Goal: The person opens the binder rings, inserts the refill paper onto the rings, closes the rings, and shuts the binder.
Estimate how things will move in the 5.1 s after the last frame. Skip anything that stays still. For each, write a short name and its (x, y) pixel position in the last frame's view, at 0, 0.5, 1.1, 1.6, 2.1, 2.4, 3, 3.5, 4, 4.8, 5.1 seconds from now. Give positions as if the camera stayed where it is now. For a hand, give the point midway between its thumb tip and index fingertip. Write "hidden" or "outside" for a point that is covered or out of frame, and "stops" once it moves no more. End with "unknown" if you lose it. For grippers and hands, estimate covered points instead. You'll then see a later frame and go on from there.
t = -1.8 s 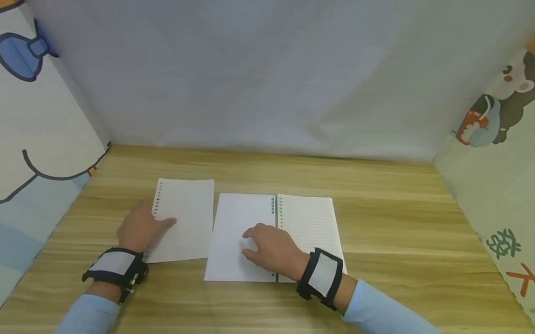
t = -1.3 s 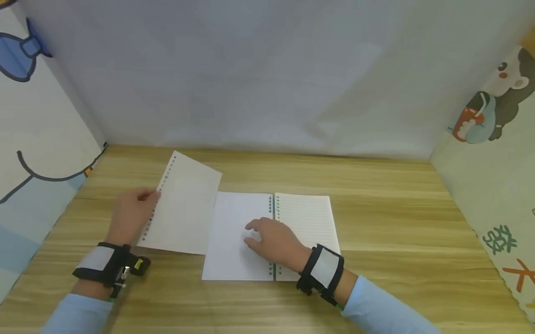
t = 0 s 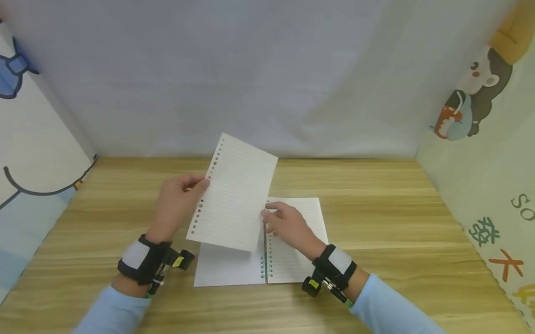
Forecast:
lined hole-punched refill paper: (233, 194) (243, 199) (259, 206) (273, 214) (284, 222) (289, 226) (291, 230) stops
left hand: (209, 179) (220, 185) (229, 198) (242, 206) (254, 215) (257, 219) (260, 223) (260, 225) (259, 223) (263, 204) (262, 206)
right hand: (261, 206) (271, 207) (285, 207) (298, 211) (308, 218) (312, 221) (315, 224) stops

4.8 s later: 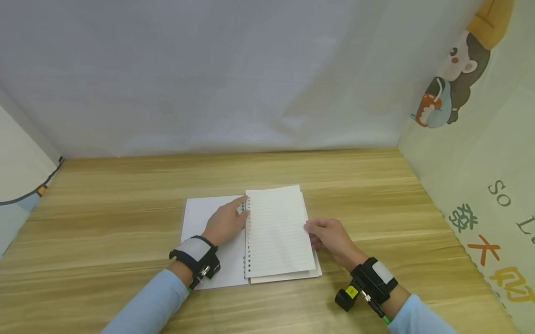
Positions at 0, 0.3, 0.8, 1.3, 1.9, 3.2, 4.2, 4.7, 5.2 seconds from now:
left hand: (245, 202) (245, 203) (245, 204) (243, 202) (243, 201) (246, 205) (246, 208) (244, 213) (247, 224)
right hand: (299, 223) (299, 222) (299, 221) (302, 220) (302, 224) (302, 225) (301, 229) (301, 230) (303, 240)

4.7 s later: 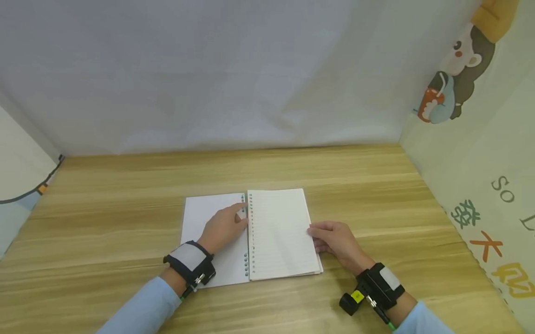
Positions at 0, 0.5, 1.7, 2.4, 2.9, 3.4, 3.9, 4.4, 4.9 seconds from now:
left hand: (245, 210) (248, 221) (252, 248) stops
right hand: (302, 227) (304, 238) (307, 247) (309, 244) (281, 245) (259, 260) stops

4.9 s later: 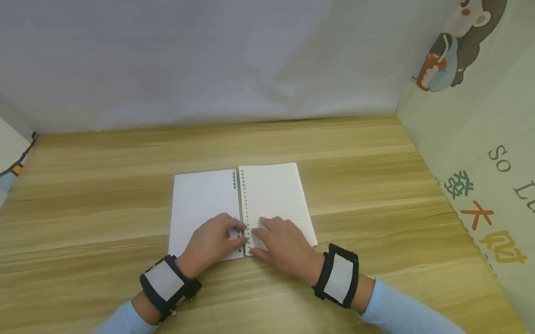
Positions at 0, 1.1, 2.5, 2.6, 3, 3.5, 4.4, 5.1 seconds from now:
left hand: (245, 231) (245, 231) (243, 231) (243, 230) (234, 215) (220, 189) (223, 175) (228, 175)
right hand: (250, 236) (252, 237) (252, 246) (252, 246) (253, 237) (256, 198) (250, 172) (242, 173)

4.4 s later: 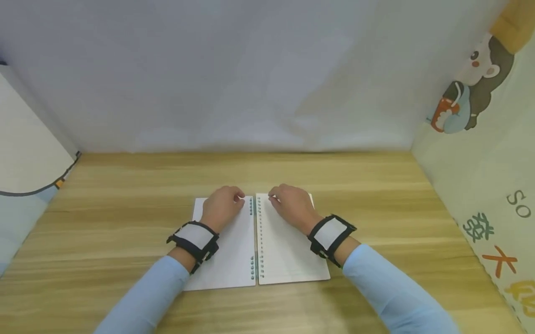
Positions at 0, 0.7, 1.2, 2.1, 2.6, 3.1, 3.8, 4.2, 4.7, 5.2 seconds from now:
left hand: (242, 197) (246, 197) (248, 198) (251, 197) (251, 197) (252, 196) (251, 196) (249, 198) (252, 199) (250, 204)
right hand: (267, 196) (259, 196) (257, 197) (257, 197) (256, 197) (257, 197) (257, 197) (257, 200) (257, 200) (259, 204)

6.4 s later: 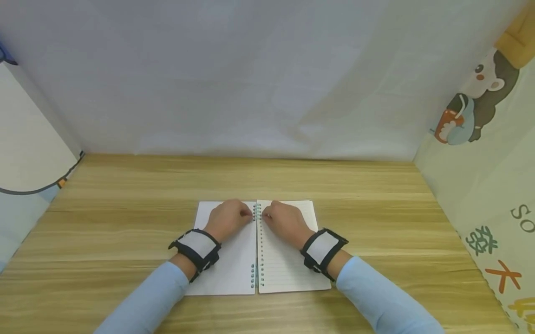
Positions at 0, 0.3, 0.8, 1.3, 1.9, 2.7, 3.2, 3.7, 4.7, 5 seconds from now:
left hand: (250, 214) (252, 215) (253, 215) (253, 215) (250, 221) (249, 254) (251, 259) stops
right hand: (261, 214) (259, 215) (259, 215) (259, 215) (263, 222) (264, 255) (261, 256) stops

